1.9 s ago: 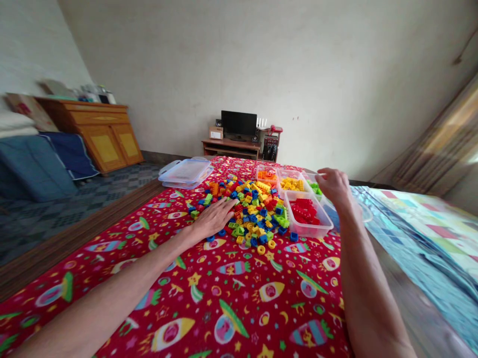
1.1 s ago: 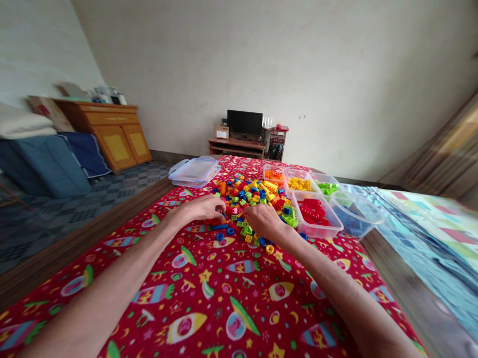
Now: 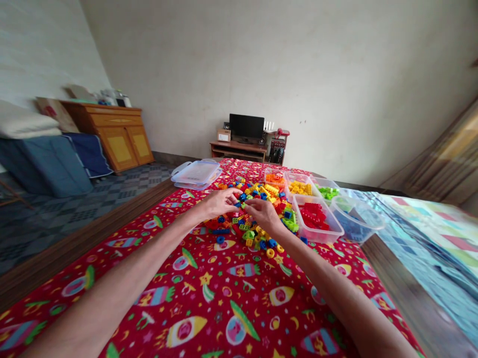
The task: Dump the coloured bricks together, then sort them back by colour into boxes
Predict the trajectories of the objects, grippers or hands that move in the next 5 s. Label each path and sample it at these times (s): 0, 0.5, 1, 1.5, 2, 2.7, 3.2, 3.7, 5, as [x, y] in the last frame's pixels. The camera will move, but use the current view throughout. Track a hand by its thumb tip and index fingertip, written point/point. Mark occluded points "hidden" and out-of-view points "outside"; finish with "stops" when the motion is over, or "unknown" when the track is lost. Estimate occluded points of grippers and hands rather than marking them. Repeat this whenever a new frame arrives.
small blue bricks: [242, 198] [248, 201] [353, 186] hidden hidden hidden hidden hidden hidden
left hand: [240, 210]/[243, 196] [252, 211]/[255, 197] [246, 204]/[248, 202] [224, 242]/[229, 216] [239, 207]/[237, 188] [231, 195]/[235, 194] [236, 177]/[241, 179] [240, 185]/[240, 190] [246, 205]/[249, 204]
right hand: [244, 208]/[241, 207] [248, 202]/[250, 213] [347, 188]/[342, 194] [337, 175]/[334, 172] [302, 183]/[299, 187] [289, 192]/[285, 196] [293, 190]/[290, 194] [290, 194]/[286, 196] [268, 213]/[263, 214]

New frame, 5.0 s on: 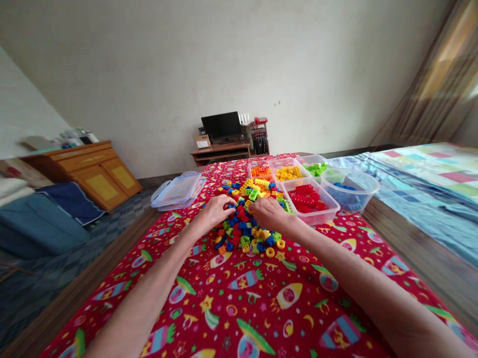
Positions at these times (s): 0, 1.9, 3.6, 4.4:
small blue bricks: hidden [229, 208] [342, 161] hidden
left hand: [234, 209]/[238, 207] [239, 212]/[238, 212] [246, 209]/[252, 201] [243, 215]/[248, 211]
right hand: [258, 211]/[254, 213] [249, 192]/[248, 197] [333, 167]/[331, 164] [263, 212]/[254, 210]

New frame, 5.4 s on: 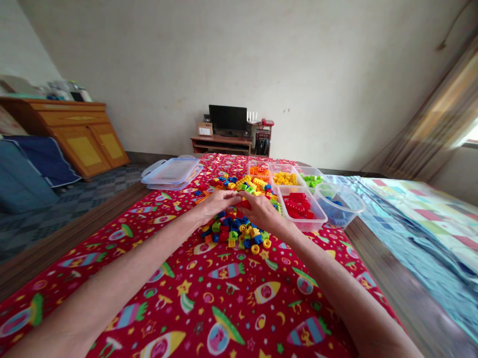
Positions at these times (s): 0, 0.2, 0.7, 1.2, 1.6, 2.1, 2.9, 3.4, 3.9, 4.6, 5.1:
small red bricks: [243, 204] [248, 200] [257, 198] [247, 199] hidden hidden hidden hidden hidden hidden hidden
left hand: [246, 198]/[244, 202] [247, 199]/[244, 202] [240, 208]/[239, 206] [248, 202]/[243, 190] [244, 203]/[248, 196] [269, 259]/[276, 250] [228, 196]/[229, 198] [239, 210]/[245, 201] [236, 212]/[240, 208] [247, 205]/[243, 205] [249, 202]/[247, 211]
right hand: [242, 208]/[237, 198] [246, 204]/[244, 202] [252, 199]/[251, 195] [244, 203]/[240, 199] [280, 186]/[280, 181] [290, 177]/[288, 178] [261, 202]/[259, 203] [255, 209]/[252, 205] [250, 210]/[248, 205] [243, 209]/[241, 200] [245, 211]/[242, 205]

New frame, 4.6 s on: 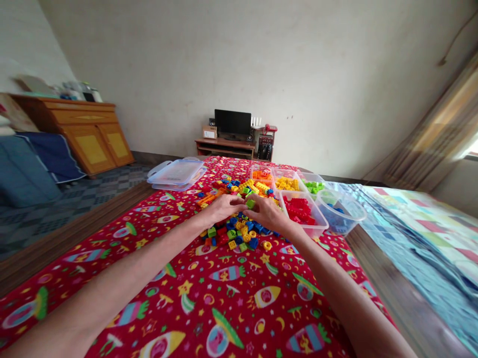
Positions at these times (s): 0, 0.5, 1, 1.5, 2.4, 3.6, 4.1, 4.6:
small green bricks: [250, 204] [251, 207] [255, 202] [276, 189] hidden hidden hidden hidden
left hand: [250, 208]/[246, 209] [252, 206]/[249, 214] [247, 216]/[254, 207] [242, 208]/[247, 205] [236, 211]/[245, 211] stops
right hand: [246, 212]/[244, 203] [247, 214]/[245, 208] [249, 208]/[249, 202] [273, 193]/[272, 188] [289, 175]/[286, 176] [262, 190]/[259, 187] [291, 175]/[291, 172] unknown

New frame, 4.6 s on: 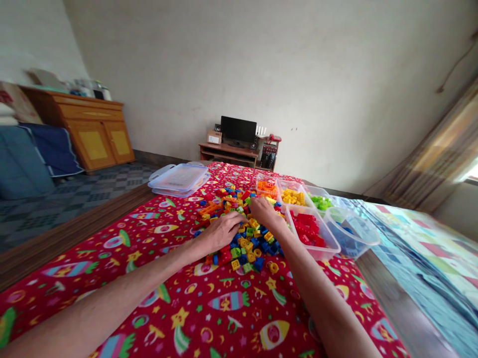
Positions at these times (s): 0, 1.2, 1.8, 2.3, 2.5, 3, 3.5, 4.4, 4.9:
yellow brick: hidden [251, 203] [289, 191] hidden hidden hidden hidden hidden hidden
left hand: [239, 224]/[248, 223] [238, 223]/[247, 223] [243, 228]/[249, 222] [243, 227]/[248, 219] [241, 222]/[246, 213] [242, 219]/[243, 206] [244, 208]/[244, 201] [245, 220]/[251, 223] [247, 230]/[256, 228]

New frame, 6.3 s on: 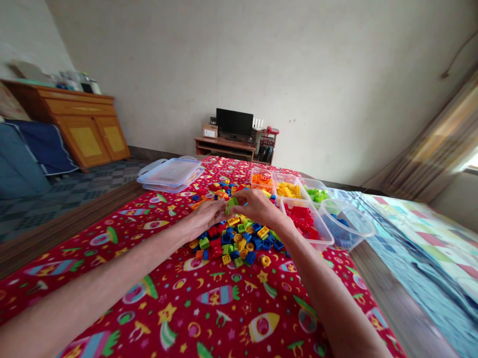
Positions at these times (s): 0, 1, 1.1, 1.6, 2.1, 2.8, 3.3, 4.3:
lime green brick: [232, 204] [229, 198] [234, 197] [254, 182] [237, 193] [237, 196] [237, 196] [234, 202]
left hand: [230, 198]/[231, 205] [240, 190]/[239, 196] [246, 191]/[242, 193] [268, 184]/[262, 187] [241, 199]/[241, 196] [241, 205]/[244, 195] [242, 204]/[244, 193] [234, 206]/[242, 199]
right hand: [233, 208]/[235, 210] [231, 220]/[232, 220] [230, 221]/[231, 220] [229, 224]/[231, 219] [244, 207]/[244, 208] [251, 205]/[249, 206] [282, 185]/[282, 183] [257, 207]/[251, 203]

